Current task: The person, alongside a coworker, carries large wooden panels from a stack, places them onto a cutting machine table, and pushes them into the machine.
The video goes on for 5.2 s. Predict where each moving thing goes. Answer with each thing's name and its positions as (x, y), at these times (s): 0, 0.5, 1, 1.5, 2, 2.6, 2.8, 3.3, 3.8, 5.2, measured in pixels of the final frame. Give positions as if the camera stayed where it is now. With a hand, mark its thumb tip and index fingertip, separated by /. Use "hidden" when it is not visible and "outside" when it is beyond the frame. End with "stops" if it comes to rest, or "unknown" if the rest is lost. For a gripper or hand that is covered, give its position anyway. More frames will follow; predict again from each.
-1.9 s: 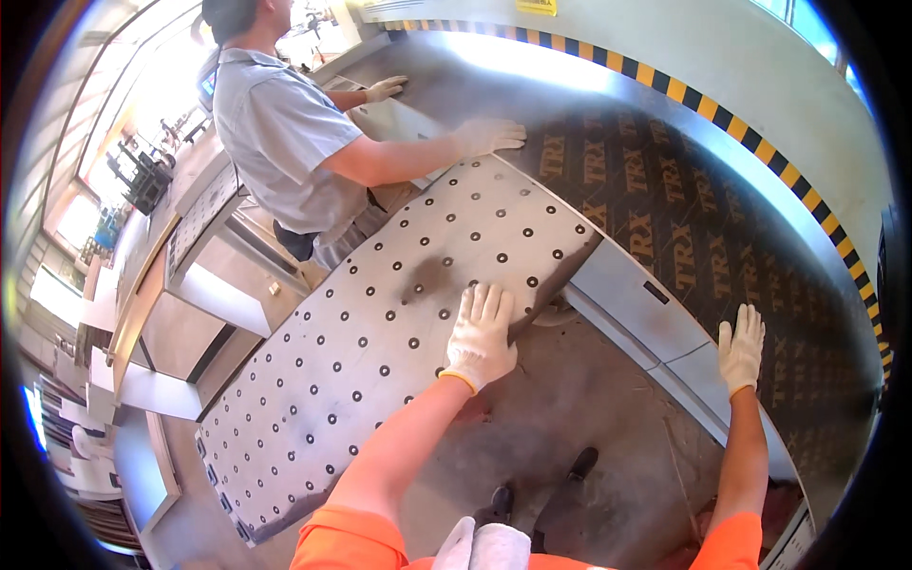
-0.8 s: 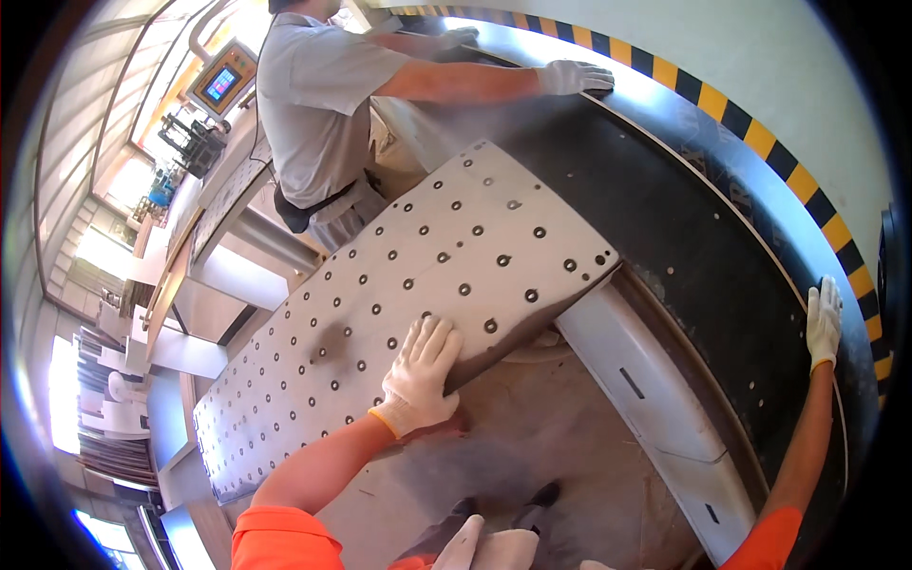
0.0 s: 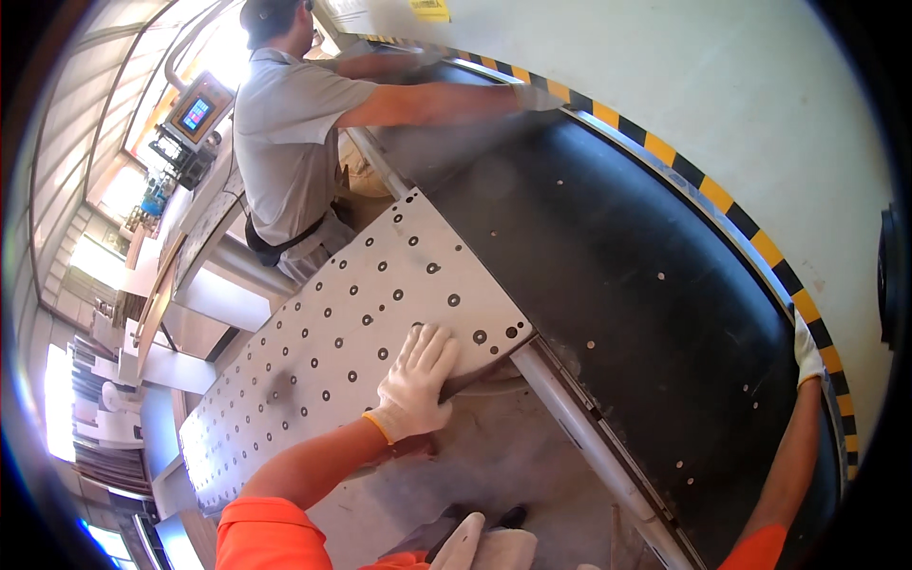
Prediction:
large dark TRX-printed plywood panel: (681, 185) (656, 165) (603, 131) (598, 126) hidden hidden hidden hidden hidden hidden
left hand: (443, 396)/(457, 343) (447, 395)/(456, 342) (458, 396)/(470, 345) (464, 381)/(482, 339) (445, 424)/(438, 377) (263, 470)/(247, 457) (248, 471)/(236, 463) stops
right hand: (794, 314)/(797, 312) (767, 282)/(783, 286) (703, 207)/(726, 213) (705, 211)/(728, 208) (623, 245)/(639, 202) (406, 387)/(422, 347) (393, 387)/(410, 355) stops

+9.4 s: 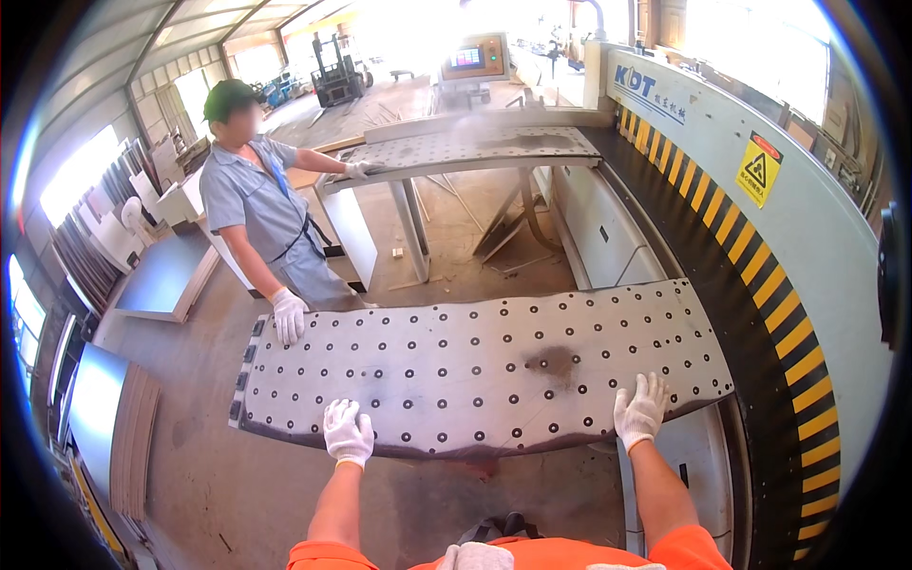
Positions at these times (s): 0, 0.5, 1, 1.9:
left hand: (364, 417)/(355, 406) (367, 417)/(352, 403) (379, 422)/(353, 399) (380, 427)/(360, 401)

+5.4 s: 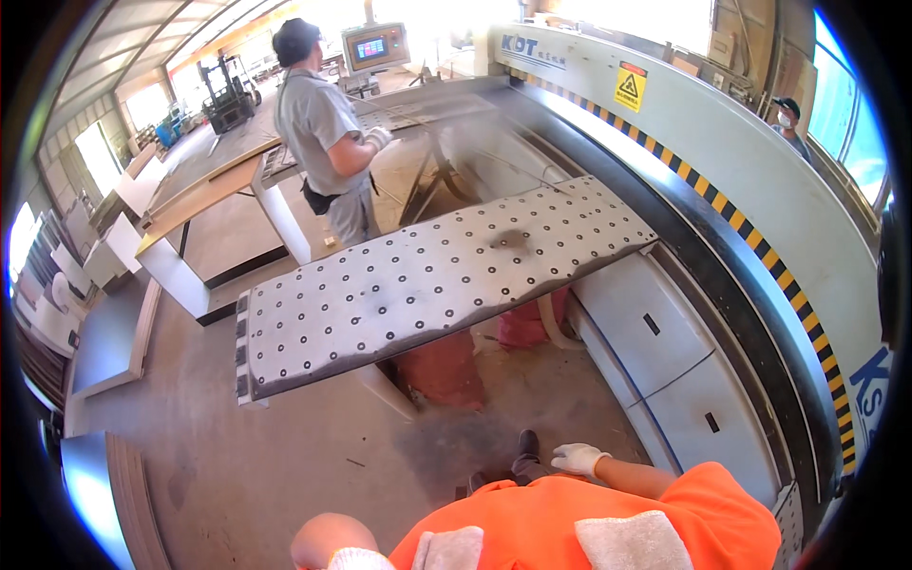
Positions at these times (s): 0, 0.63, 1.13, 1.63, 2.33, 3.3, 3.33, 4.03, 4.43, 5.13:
large dark TRX-printed plywood panel: hidden hidden hidden (786, 247) (727, 268) (659, 423) (657, 427) (472, 457) (418, 497) (572, 516)
right hand: (554, 462)/(556, 456) (585, 463)/(588, 454) (619, 456)/(620, 448) (678, 448)/(676, 442) (742, 455)/(723, 456) outside outside outside outside outside

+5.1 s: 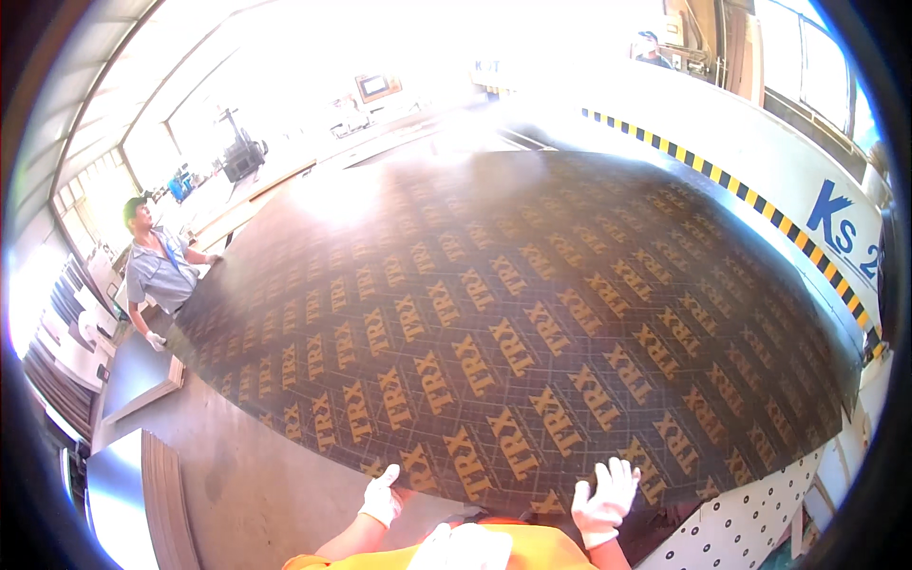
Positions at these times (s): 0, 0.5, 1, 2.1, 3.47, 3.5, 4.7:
large dark TRX-printed plywood panel: (477, 278) (443, 278) (410, 240) (482, 202) (482, 196) (486, 193) (458, 201)
left hand: (396, 466)/(399, 467) (401, 436)/(402, 436) (414, 412)/(417, 419) (544, 312)/(516, 295) (550, 259)/(529, 239) (551, 257)/(530, 238) (563, 249)/(544, 232)
right hand: (584, 485)/(601, 470) (542, 428)/(549, 412) (600, 324)/(610, 302) (586, 253)/(586, 238) (588, 192)/(583, 179) (601, 178)/(597, 166) (642, 142)/(638, 144)

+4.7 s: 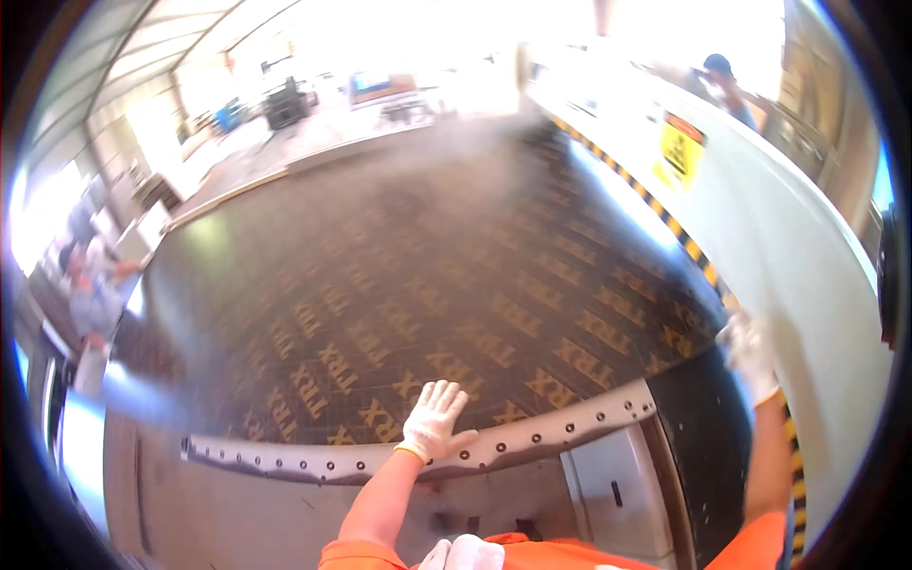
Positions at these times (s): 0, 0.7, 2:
large dark TRX-printed plywood panel: (399, 271) (324, 278) (324, 278)
left hand: (472, 434)/(461, 396) (456, 438)/(435, 404) (455, 438)/(436, 401)
right hand: (737, 318)/(730, 312) (478, 230)/(475, 216) (477, 221)/(476, 207)

